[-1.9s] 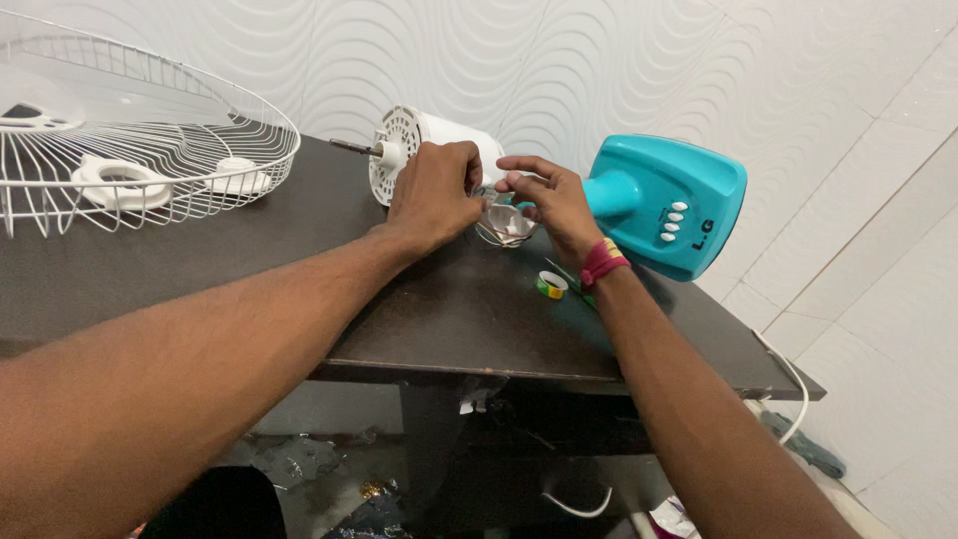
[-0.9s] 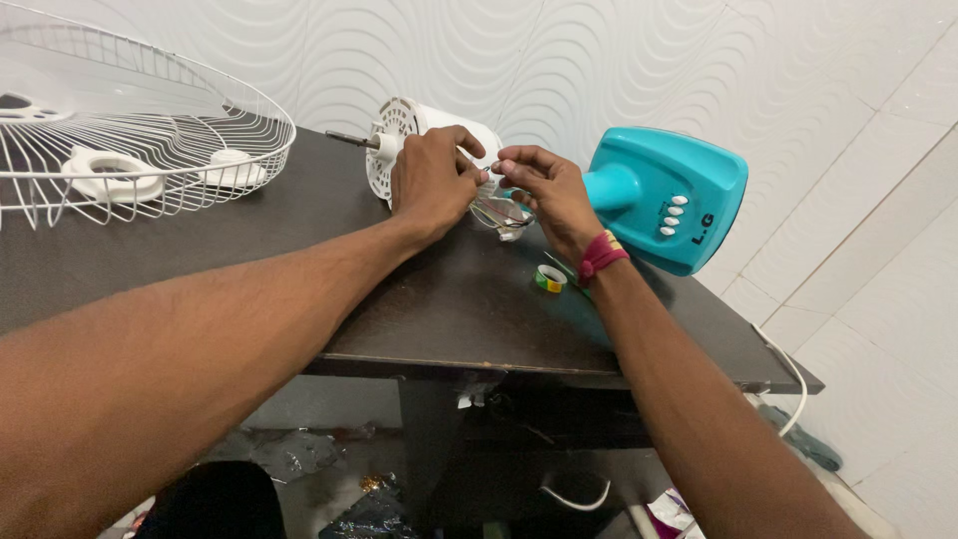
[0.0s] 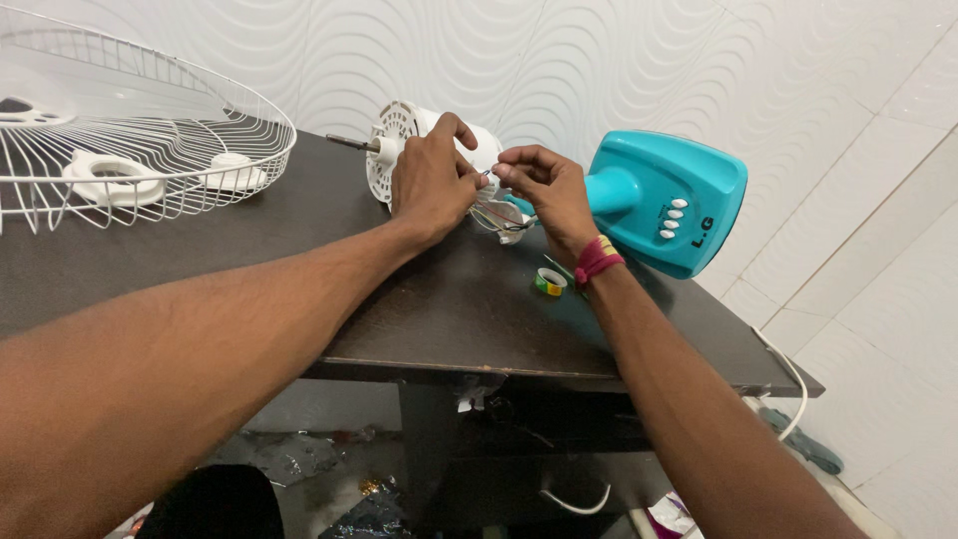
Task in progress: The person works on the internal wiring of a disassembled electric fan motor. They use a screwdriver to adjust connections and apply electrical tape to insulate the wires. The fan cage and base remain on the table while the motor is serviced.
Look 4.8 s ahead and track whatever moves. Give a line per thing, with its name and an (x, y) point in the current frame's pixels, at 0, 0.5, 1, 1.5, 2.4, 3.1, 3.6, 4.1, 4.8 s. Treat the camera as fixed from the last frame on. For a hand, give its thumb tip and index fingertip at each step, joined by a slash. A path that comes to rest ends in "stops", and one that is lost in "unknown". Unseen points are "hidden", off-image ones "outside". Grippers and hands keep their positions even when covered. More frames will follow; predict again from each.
left hand: (482, 178)/(468, 147) (481, 181)/(468, 147) (491, 182)/(477, 156) (478, 180)/(474, 182) (479, 186)/(472, 183) (480, 177)/(476, 180) (486, 179)/(480, 180) (487, 183)/(488, 147) (475, 193)/(469, 156)
right hand: (502, 171)/(500, 162) (492, 178)/(498, 158) (500, 168)/(495, 171) (498, 170)/(495, 170) (493, 177)/(490, 180) (487, 189)/(490, 154) (493, 177)/(494, 176) (510, 172)/(506, 161) (547, 171)/(541, 164)

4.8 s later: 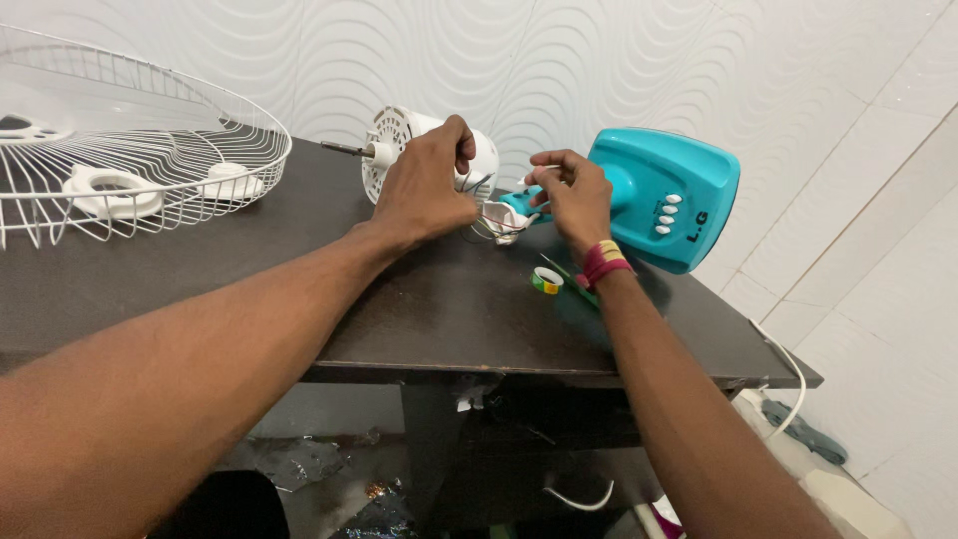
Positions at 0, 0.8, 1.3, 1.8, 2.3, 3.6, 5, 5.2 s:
small tape roll with green-yellow core: (548, 280) (550, 278) (551, 211) (487, 139) (490, 168) (538, 140) (514, 152) (513, 152)
left hand: (470, 196)/(463, 159) (464, 193)/(460, 178) (469, 182)/(470, 183) (473, 164)/(464, 166) (471, 161)/(469, 156) (490, 163)/(483, 152) (504, 160)/(501, 154) (504, 153)/(492, 135)
right hand: (542, 172)/(535, 164) (544, 290)/(549, 263) (563, 208)/(552, 211) (498, 134)/(489, 139) (502, 164)/(490, 172) (561, 131)/(539, 143) (513, 172)/(523, 144) (508, 171)/(523, 137)

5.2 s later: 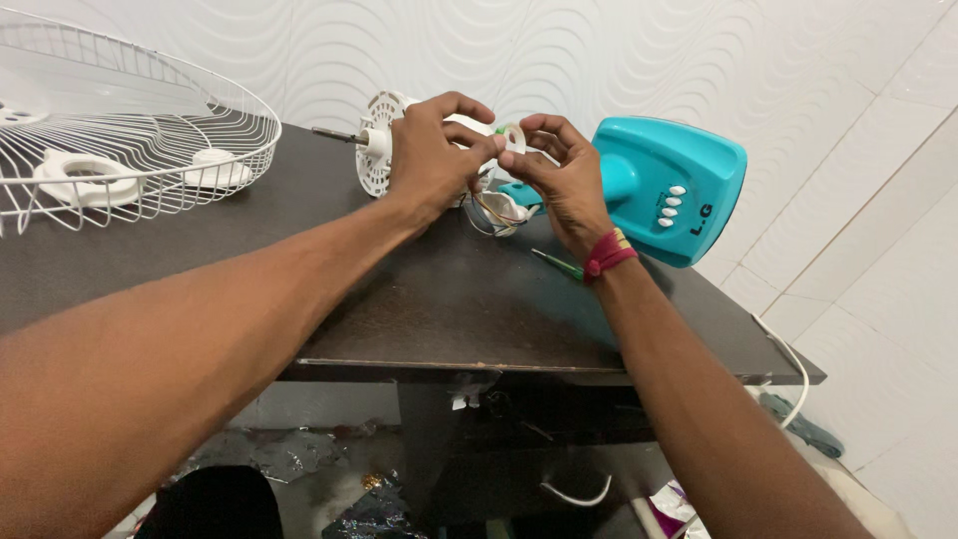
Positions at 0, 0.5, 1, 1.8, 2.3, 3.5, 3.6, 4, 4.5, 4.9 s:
small tape roll with green-yellow core: (510, 139) (505, 133) (508, 140) (505, 146) (505, 143) (507, 145) (508, 144) (501, 147) (494, 151) (489, 148)
left hand: (501, 140)/(489, 122) (499, 139)/(495, 120) (499, 142)/(504, 122) (507, 152)/(496, 130) (505, 149)/(494, 126) (505, 149)/(494, 126) (506, 149)/(492, 134) (488, 124)/(493, 124) (481, 126)/(474, 125) (489, 161)/(470, 126)
right hand: (505, 159)/(521, 125) (512, 150)/(504, 128) (503, 161)/(514, 138) (499, 170)/(519, 148) (498, 169)/(518, 147) (500, 169)/(520, 147) (502, 168)/(522, 146) (493, 173)/(515, 145) (488, 177)/(508, 148) (487, 171)/(501, 149)

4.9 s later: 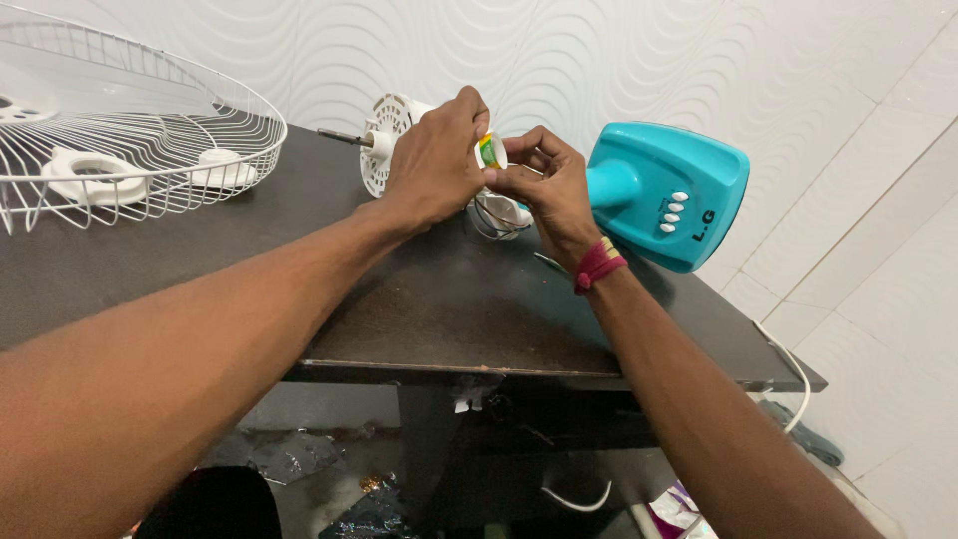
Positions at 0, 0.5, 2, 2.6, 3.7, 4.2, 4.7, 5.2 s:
small tape roll with green-yellow core: (491, 153) (501, 132) (505, 145) (506, 145) (498, 145) (501, 146) (491, 158) (488, 158)
left hand: (491, 165)/(472, 131) (515, 134)/(494, 108) (516, 141)/(505, 129) (517, 144)/(504, 131) (483, 118)/(481, 123) (500, 139)/(483, 128) (484, 139)/(474, 132) (474, 133)/(468, 118)
right hand: (489, 176)/(503, 153) (501, 162)/(511, 119) (499, 168)/(516, 142) (502, 167)/(518, 144) (498, 161)/(500, 148) (499, 157)/(520, 169) (483, 175)/(502, 158) (487, 172)/(500, 166)

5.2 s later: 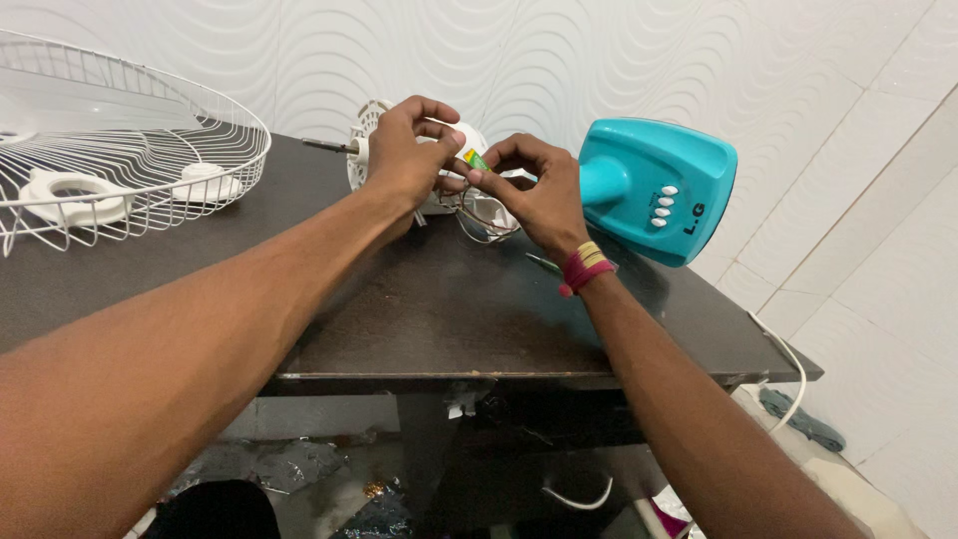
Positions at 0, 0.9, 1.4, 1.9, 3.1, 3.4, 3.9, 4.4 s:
small tape roll with green-yellow core: (473, 162) (474, 176) (475, 184) (496, 235) (518, 275) (521, 270) (563, 293) (561, 294)
green-handled screwdriver: (552, 268) (552, 268) (552, 268) (552, 268) (636, 247) (625, 245) (663, 257) (655, 252)
left hand: (458, 137)/(453, 122) (483, 162)/(475, 84) (474, 175)/(467, 100) (491, 226)/(515, 153) (549, 275)/(563, 267) (561, 269)/(570, 267) (598, 290)/(611, 280) (596, 292)/(607, 289)
right hand: (472, 175)/(486, 169) (482, 159)/(498, 172) (496, 156)/(484, 179) (561, 251)/(573, 251) (635, 229)/(630, 239) (629, 223)/(623, 234) (671, 221)/(657, 248) (657, 228)/(647, 247)

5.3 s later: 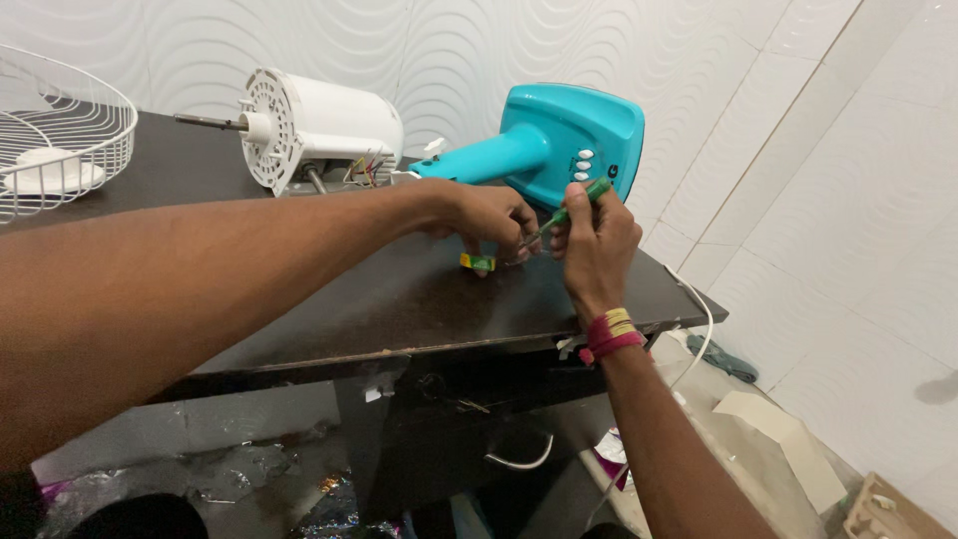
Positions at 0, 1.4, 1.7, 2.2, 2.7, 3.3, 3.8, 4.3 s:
small tape roll with green-yellow core: (477, 262) hidden hidden hidden hidden (464, 229) (474, 227) hidden
green-handled screwdriver: (564, 214) (554, 215) (558, 213) (543, 216) (543, 211) (537, 219) (551, 224) (545, 226)
short piece of clear tape: hidden (512, 261) (512, 261) (512, 261) (519, 260) (494, 223) (497, 225) (510, 222)
left hand: (506, 262)/(527, 257) (485, 256)/(472, 242) (487, 261)/(495, 235) (497, 262)/(480, 254) (506, 253)/(478, 236) (489, 222)/(474, 229) (496, 215)/(470, 226) (496, 224)/(472, 233)
right hand: (577, 183)/(565, 202) (564, 190)/(562, 216) (574, 181)/(564, 202) (555, 187)/(549, 208) (544, 192)/(542, 207) (541, 192)/(541, 209) (546, 203)/(540, 203) (516, 224)/(513, 213)

